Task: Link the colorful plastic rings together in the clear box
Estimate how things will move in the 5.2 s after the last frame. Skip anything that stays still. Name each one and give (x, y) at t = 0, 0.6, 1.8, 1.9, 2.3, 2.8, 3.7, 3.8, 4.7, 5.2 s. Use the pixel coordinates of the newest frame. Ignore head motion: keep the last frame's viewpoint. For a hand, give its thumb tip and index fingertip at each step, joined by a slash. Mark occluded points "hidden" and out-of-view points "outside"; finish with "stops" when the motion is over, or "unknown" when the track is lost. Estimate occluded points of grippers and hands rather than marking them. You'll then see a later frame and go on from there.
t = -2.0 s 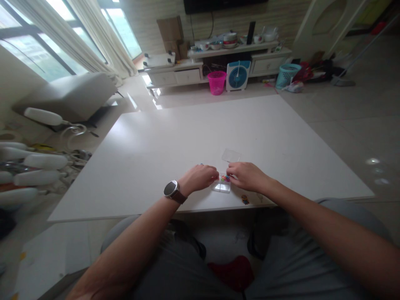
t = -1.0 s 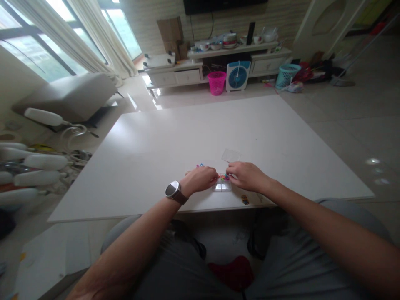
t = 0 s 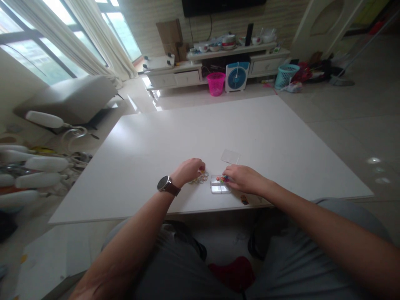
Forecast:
pink plastic ring: hidden hidden hidden hidden (197, 168) (196, 169) (215, 180) stops
left hand: (200, 172)/(203, 173) (213, 180)/(216, 181) (217, 185)/(215, 183) (215, 180)/(212, 180) (195, 167)/(197, 166) (195, 170)/(196, 171) (213, 180)/(214, 182) (213, 180)/(213, 183) (200, 168)/(204, 167) (198, 170)/(203, 171)

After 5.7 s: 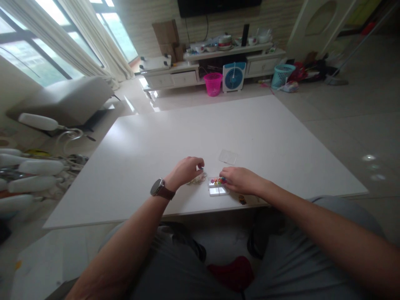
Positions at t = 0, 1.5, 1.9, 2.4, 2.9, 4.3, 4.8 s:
blue plastic ring: (201, 169) (212, 184) (212, 183) (212, 184) (212, 184) hidden hidden
purple plastic ring: (201, 169) (201, 169) (201, 169) (201, 169) (201, 169) (211, 181) (212, 182)
left hand: (200, 171)/(203, 169) (210, 185)/(212, 184) (210, 185)/(212, 183) (209, 183)/(210, 185) (198, 170)/(200, 169) (208, 182)/(211, 184) (198, 171)/(200, 172)

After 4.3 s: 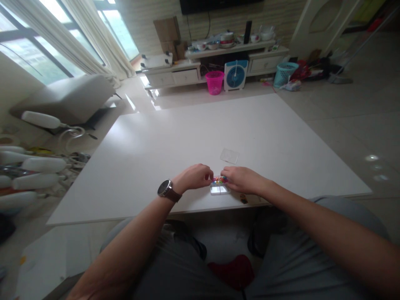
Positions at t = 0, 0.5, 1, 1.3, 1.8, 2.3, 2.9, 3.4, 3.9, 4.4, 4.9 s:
silver ring: hidden hidden hidden (204, 173) (204, 173) (214, 174) (220, 174) stops
left hand: (209, 181)/(212, 183) (199, 170)/(202, 171) (203, 175)/(205, 175) (203, 175)/(204, 176) (203, 176)/(203, 175) (215, 175)/(214, 174) (222, 178)/(221, 176) (223, 174)/(221, 175) (223, 175)/(221, 174) (217, 172)/(216, 172) (219, 175)/(217, 175)
right hand: (225, 182)/(226, 181) (227, 181)/(227, 179) (229, 180)/(230, 178) (230, 180)/(230, 178) (230, 181)/(231, 179) (225, 178)/(225, 177) (223, 175)/(221, 177) (224, 174)/(223, 174) (221, 173)/(225, 170) (229, 179)/(228, 181) (229, 184)/(229, 186)

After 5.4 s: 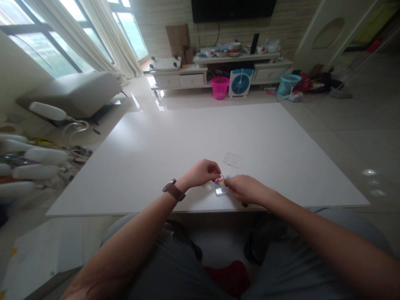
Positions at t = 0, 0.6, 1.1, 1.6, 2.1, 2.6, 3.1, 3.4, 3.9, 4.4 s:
left hand: (221, 177)/(219, 177) (222, 181)/(220, 180) (221, 187)/(225, 189) (221, 189)/(221, 192) (222, 189)/(221, 191) (221, 191)/(220, 190) (216, 181)/(214, 183) (194, 170)/(196, 172) (203, 180)/(205, 181) (202, 178)/(203, 179)
right hand: (231, 188)/(228, 189) (235, 188)/(224, 177) (229, 193)/(222, 182) stops

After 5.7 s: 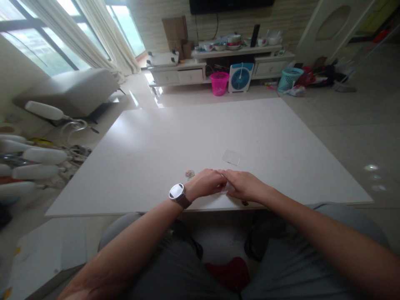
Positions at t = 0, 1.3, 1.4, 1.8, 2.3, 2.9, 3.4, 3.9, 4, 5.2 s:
clear plastic ring box: (224, 188) (224, 189) (224, 189) (224, 189) (218, 186) (217, 186) (217, 186) (217, 186) (217, 186) (222, 188)
left hand: (220, 186)/(221, 187) (219, 185)/(219, 188) (219, 185)/(220, 189) (219, 188)/(220, 190) (199, 166)/(201, 169) (190, 179)/(194, 178) (191, 178)/(193, 179) (194, 173)/(195, 175) (194, 173)/(195, 175) (220, 187)/(221, 190)

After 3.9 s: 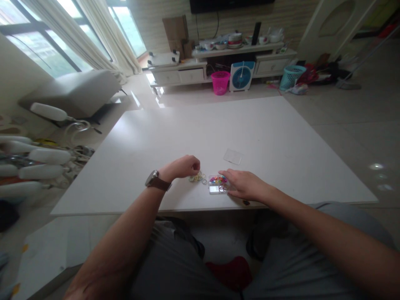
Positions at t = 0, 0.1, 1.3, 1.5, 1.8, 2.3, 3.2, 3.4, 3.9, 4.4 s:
pale gold ring: hidden hidden hidden hidden hidden hidden (198, 177) (203, 176) (221, 177) (224, 180)
left hand: (195, 172)/(196, 174) (195, 172)/(196, 175) (221, 186)/(222, 189) (221, 187)/(221, 188) (219, 186)/(219, 189) (194, 170)/(197, 172) (194, 176)/(195, 178) (200, 176)/(200, 177) (220, 179)/(218, 179) (213, 172)/(216, 172)
right hand: (230, 190)/(220, 175) (230, 190)/(220, 175) (230, 190)/(216, 169) (229, 190)/(217, 170) (229, 189)/(216, 169) (230, 190)/(218, 169) (230, 191)/(218, 169) (224, 189)/(219, 174) (222, 180)/(224, 181) (225, 181)/(225, 184)

